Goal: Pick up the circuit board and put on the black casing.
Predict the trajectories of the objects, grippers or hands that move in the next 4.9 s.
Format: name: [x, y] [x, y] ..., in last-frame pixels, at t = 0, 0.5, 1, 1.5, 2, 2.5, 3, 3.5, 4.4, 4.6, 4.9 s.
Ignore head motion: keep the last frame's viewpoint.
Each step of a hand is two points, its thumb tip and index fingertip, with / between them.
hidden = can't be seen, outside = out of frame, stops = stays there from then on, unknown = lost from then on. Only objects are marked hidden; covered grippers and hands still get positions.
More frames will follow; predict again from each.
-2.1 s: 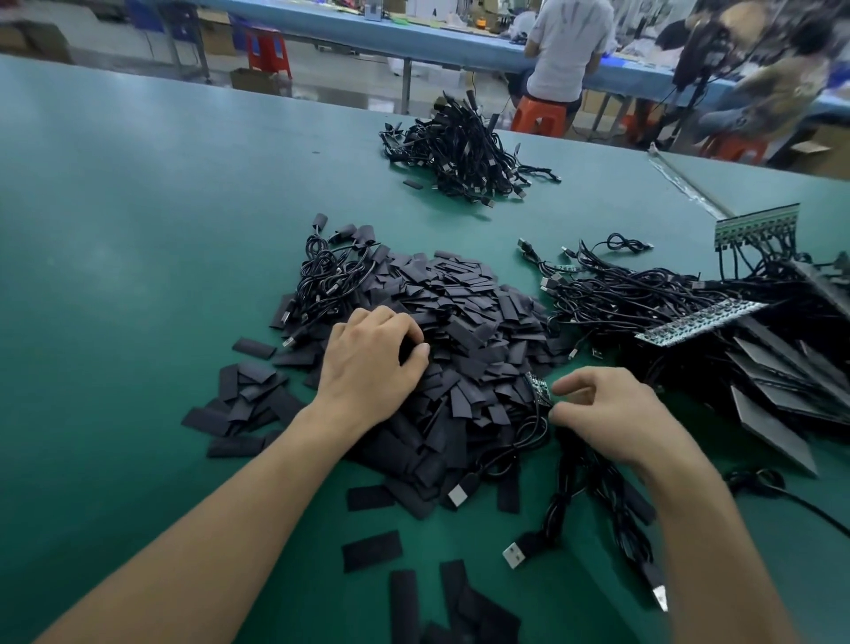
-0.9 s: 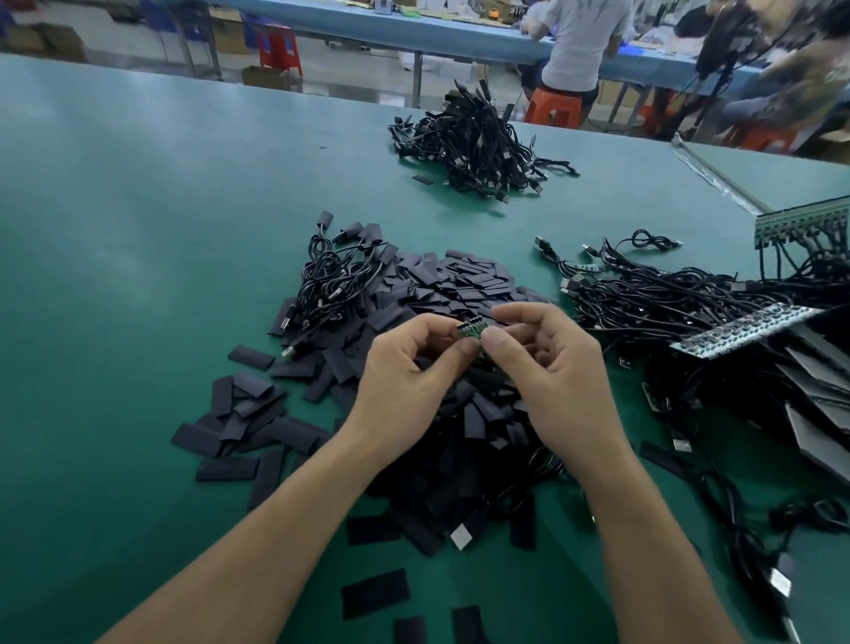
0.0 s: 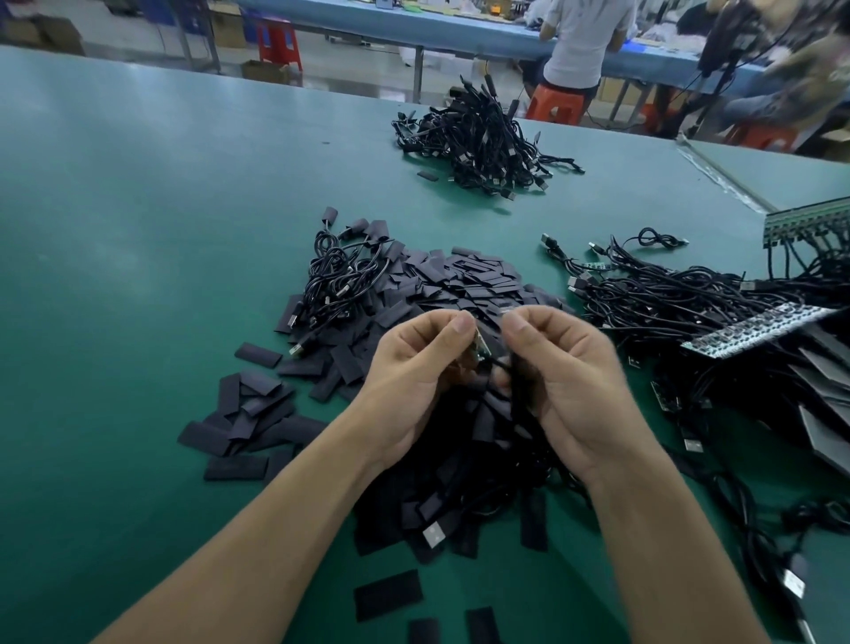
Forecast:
black USB cable with circuit board: [511, 412] [503, 321] [408, 379] [391, 415] [389, 428] [375, 443] [361, 469] [360, 474] [359, 462] stops
black USB cable with circuit board: [547, 445] [628, 335] [621, 461] [648, 480] stops
flat black casing sleeve: hidden hidden hidden hidden [521, 341] [504, 349] [488, 337] [487, 349] [509, 351] [507, 350] [505, 356]
left hand: [476, 321]/[481, 333] [350, 244]/[366, 268] [360, 289]/[362, 268] [383, 290]/[398, 273] [409, 304]/[421, 301] [418, 317]/[420, 314] [448, 336]/[451, 325] [452, 342]/[455, 330] [446, 332]/[459, 330] stops
right hand: [500, 319]/[501, 329] [711, 302]/[719, 312] [660, 318]/[668, 299] [484, 368]/[508, 332] [505, 342]/[515, 336] [485, 353]/[504, 338] [476, 349]/[489, 318] [467, 358]/[479, 326] [487, 353]/[495, 343] [486, 356]/[495, 339] [475, 365]/[487, 335]

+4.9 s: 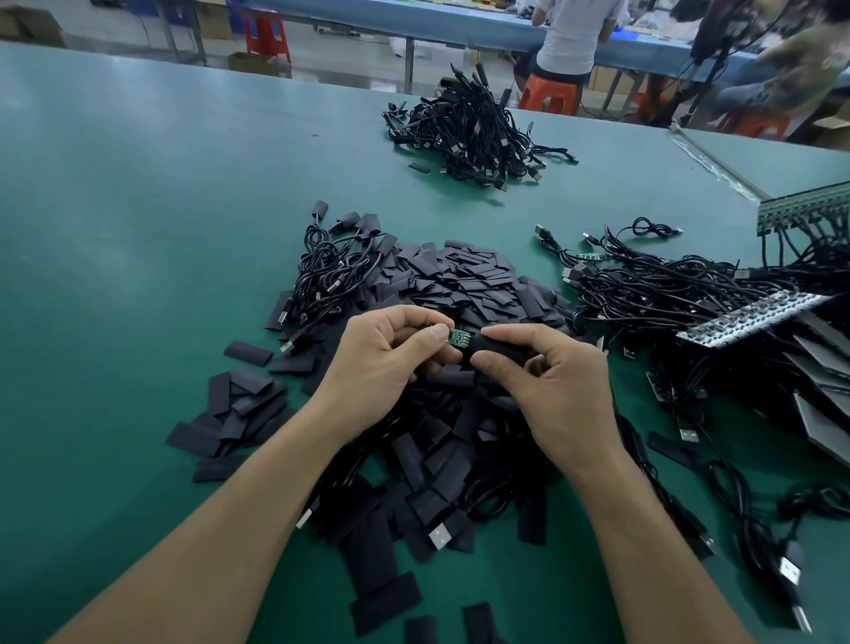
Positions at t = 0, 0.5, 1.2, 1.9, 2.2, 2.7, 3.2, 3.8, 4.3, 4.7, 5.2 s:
black USB cable with circuit board: [351, 462] [346, 464] [349, 466] [352, 474] [352, 466] [351, 466] [318, 272] [325, 268] stops
black USB cable with circuit board: [491, 493] [491, 493] [491, 493] [491, 493] [491, 493] [491, 493] [507, 486] [542, 417] [414, 343] [350, 385] [351, 444]
flat black casing sleeve: [499, 349] [500, 348] [495, 350] [489, 360] [480, 332] [475, 333] [337, 163] hidden hidden hidden hidden
left hand: [440, 328]/[451, 328] [442, 332]/[456, 334] [449, 333]/[453, 355] [454, 353]/[463, 367] [444, 339]/[455, 352] [451, 345]/[458, 346] [322, 181]/[333, 202] [528, 337]/[526, 331] [375, 260]/[394, 292] [357, 293]/[365, 305] [398, 298]/[433, 322]
right hand: [470, 359]/[481, 328] [470, 356]/[481, 320] [470, 357]/[479, 330] [467, 361]/[473, 337] [488, 335]/[502, 307] [490, 330]/[500, 321] [556, 364]/[552, 362] [559, 306]/[540, 298] [542, 341]/[525, 322] [523, 296]/[532, 286] [528, 313]/[520, 302]

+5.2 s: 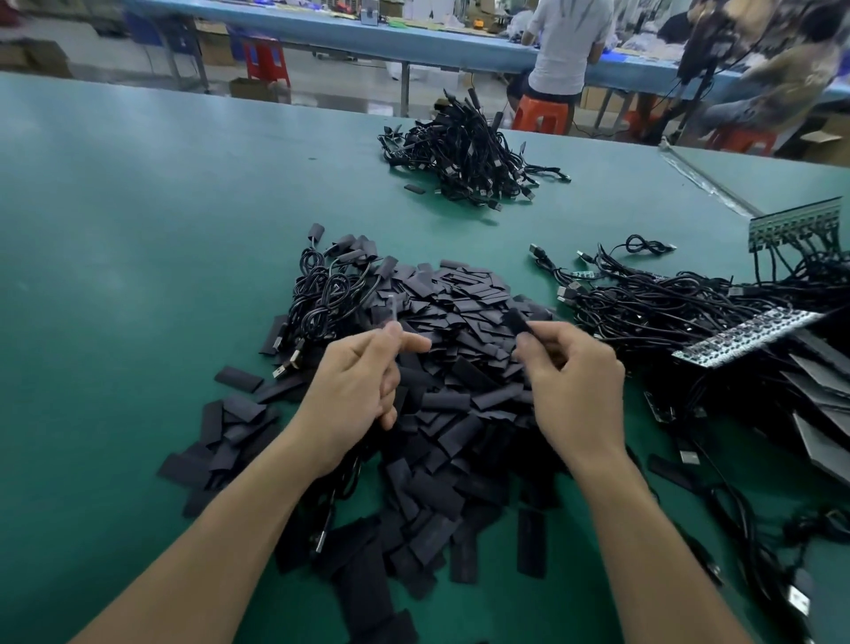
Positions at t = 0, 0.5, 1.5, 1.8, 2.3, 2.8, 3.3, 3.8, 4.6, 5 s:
black USB cable with circuit board: [345, 471] [344, 480] [348, 476] [346, 484] [341, 487] [340, 490] [340, 490] [340, 491] [327, 495] [328, 497]
flat black casing sleeve: hidden hidden hidden hidden hidden hidden [470, 402] [484, 382] [485, 381] [482, 392]
left hand: [391, 322]/[427, 345] [402, 332]/[430, 334] [381, 316]/[400, 314] [409, 350]/[433, 342] [406, 343]/[432, 341] [432, 371]/[435, 356] [417, 344]/[426, 367] [419, 357]/[432, 352] [421, 373]/[448, 377] [421, 375]/[448, 386]
right hand: [522, 335]/[514, 324] [471, 384]/[484, 378] [474, 377]/[482, 366] [441, 404]/[451, 373] [506, 348]/[506, 359] [473, 383]/[470, 373] [443, 415]/[450, 376] [467, 389]/[468, 363] [474, 392]/[465, 367] [471, 401]/[458, 374]

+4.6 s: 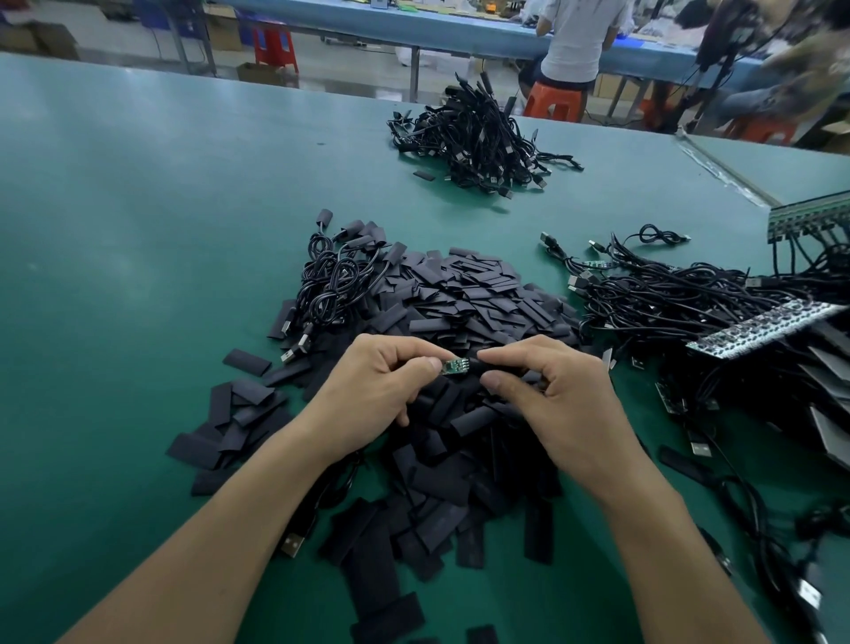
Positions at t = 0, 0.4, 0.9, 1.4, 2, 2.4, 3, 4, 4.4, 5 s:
flat black casing sleeve: [497, 368] [493, 379] [498, 374] [494, 375] [481, 357] [474, 366] [485, 373] [484, 379] [479, 383] [464, 354]
left hand: [431, 358]/[458, 363] [431, 361]/[459, 372] [438, 360]/[461, 371] [433, 352]/[457, 360] [438, 346]/[458, 365] [445, 354]/[456, 369] [437, 356]/[442, 363] [439, 381]/[443, 355] [437, 385]/[441, 360] [433, 366]/[434, 343]
right hand: [485, 379]/[477, 353] [481, 387]/[469, 360] [483, 382]/[474, 350] [478, 385]/[470, 359] [483, 350]/[484, 353] [471, 371]/[477, 360] [465, 385]/[468, 366] [465, 396]/[464, 359] [459, 398]/[457, 363] [479, 357]/[490, 327]

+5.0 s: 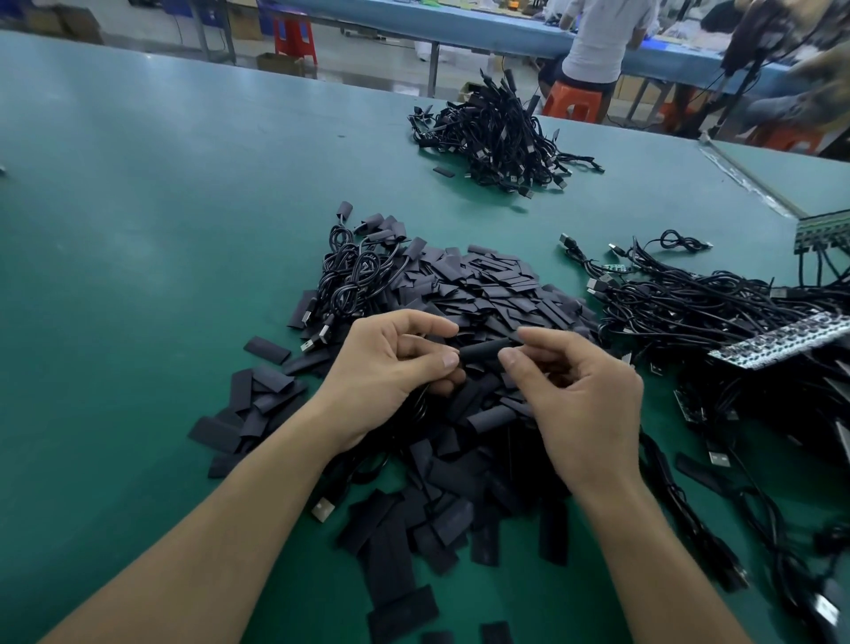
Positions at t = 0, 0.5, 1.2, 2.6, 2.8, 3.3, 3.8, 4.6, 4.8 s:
black USB cable with circuit board: [369, 454] [368, 459] [360, 293] [348, 285] stops
black USB cable with circuit board: [672, 497] [672, 497] [733, 552] [383, 339] [352, 422] [349, 463] [348, 468] [375, 474] [378, 464]
flat black casing sleeve: [486, 351] [484, 351] [396, 221] [399, 233] stops
flat black casing sleeve: hidden hidden hidden hidden [550, 360] [547, 368] [547, 365] [492, 361] [487, 363]
left hand: [453, 361]/[455, 338] [458, 367]/[459, 333] [373, 225]/[359, 212] [346, 197]/[369, 208] [441, 313]/[413, 325] [439, 326]/[456, 360] [433, 333]/[462, 357] [461, 351]/[452, 352] [460, 360]/[454, 346]
right hand: [501, 354]/[514, 324] [496, 352]/[505, 338] [603, 380]/[601, 349] [603, 338]/[581, 313] [555, 363]/[540, 334] [531, 370]/[539, 358] [529, 369]/[535, 353] [473, 374]/[479, 348] [469, 378]/[476, 347]

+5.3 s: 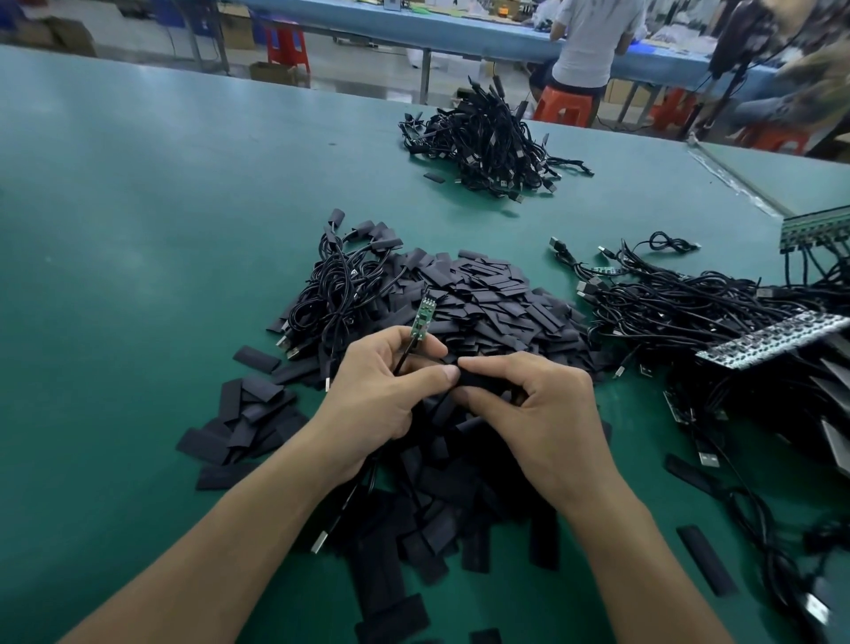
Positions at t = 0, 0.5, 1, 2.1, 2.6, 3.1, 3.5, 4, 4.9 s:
black USB cable with circuit board: [361, 478] [349, 478] [321, 478] [320, 479] [317, 482] [326, 480] stops
flat black casing sleeve: [481, 380] [498, 370] [501, 369] [502, 388] [502, 398] [482, 389] [484, 384] [483, 392] [481, 392]
left hand: [450, 370]/[439, 357] [407, 325]/[421, 331] [429, 372]/[435, 382] [435, 373]/[443, 399] [446, 391]/[441, 418] [444, 390]/[440, 388] [441, 387]/[442, 402] [440, 392]/[440, 407] [442, 392]/[447, 410]
right hand: [453, 394]/[456, 355] [471, 382]/[474, 355] [475, 381]/[478, 355] [473, 406]/[471, 369] [474, 415]/[469, 379] [466, 403]/[461, 373] [468, 402]/[470, 358] [462, 406]/[465, 376] [458, 399]/[459, 376]

